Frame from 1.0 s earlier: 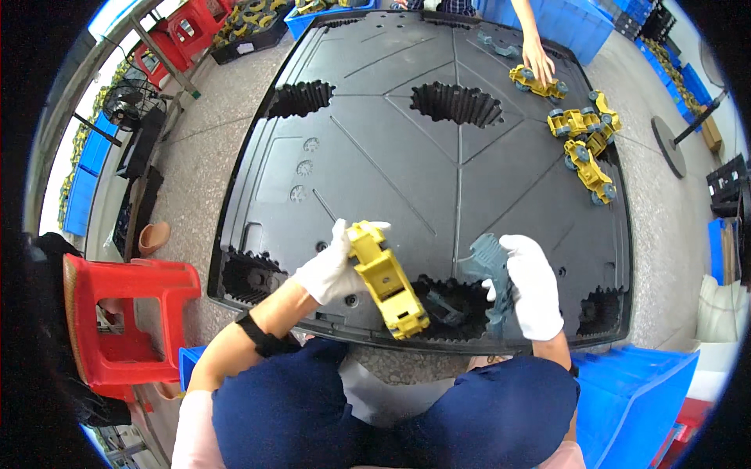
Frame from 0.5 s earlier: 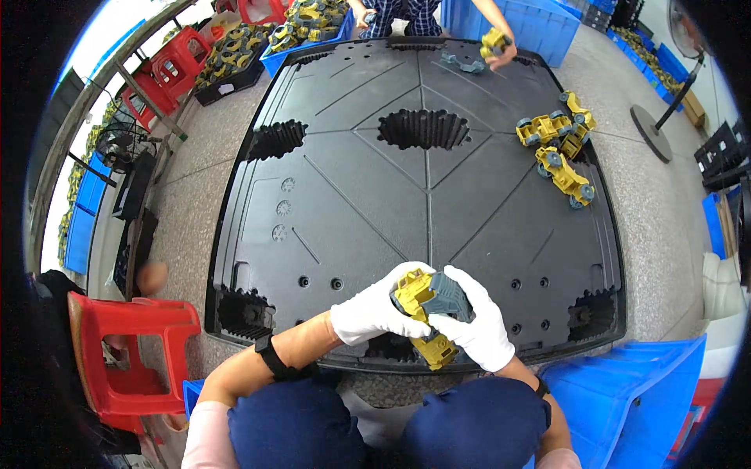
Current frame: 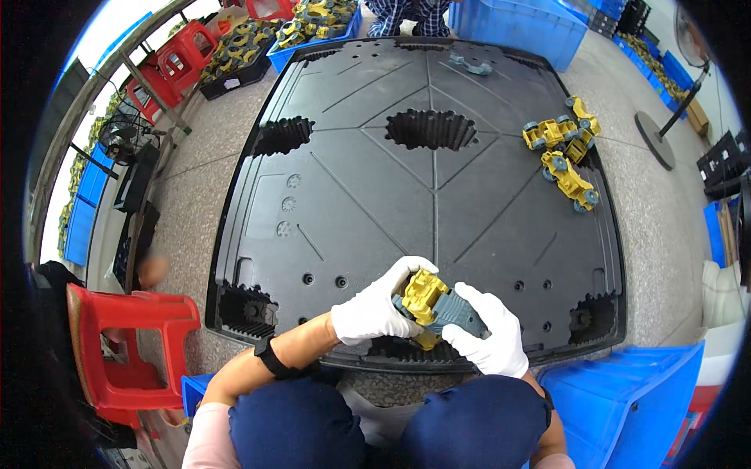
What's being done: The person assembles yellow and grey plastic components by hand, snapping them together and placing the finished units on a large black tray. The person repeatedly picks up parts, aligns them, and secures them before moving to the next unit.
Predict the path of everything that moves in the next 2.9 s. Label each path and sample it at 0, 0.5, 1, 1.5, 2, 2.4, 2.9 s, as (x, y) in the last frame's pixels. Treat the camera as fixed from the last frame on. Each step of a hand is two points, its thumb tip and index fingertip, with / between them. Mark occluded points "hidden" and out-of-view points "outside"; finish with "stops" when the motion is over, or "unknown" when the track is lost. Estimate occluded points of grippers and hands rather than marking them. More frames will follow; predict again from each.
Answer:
yellow toy truck chassis with wheels: (424, 307) (424, 307) (421, 311) (429, 313) (412, 282) (233, 299) (174, 451)
grey plastic truck body piece: (455, 314) (456, 317) (451, 324) (450, 314) (437, 276) (253, 296) hidden
left hand: (423, 337)/(435, 275) (425, 336)/(434, 279) (418, 337)/(436, 287) (426, 342)/(442, 276) (417, 248)/(410, 222) (212, 263)/(232, 255) (148, 434)/(157, 435)
right hand: (444, 334)/(459, 290) (444, 337)/(458, 289) (438, 344)/(457, 293) (442, 330)/(459, 280) (446, 249)/(444, 221) (436, 335)/(434, 319) (438, 342)/(433, 322)

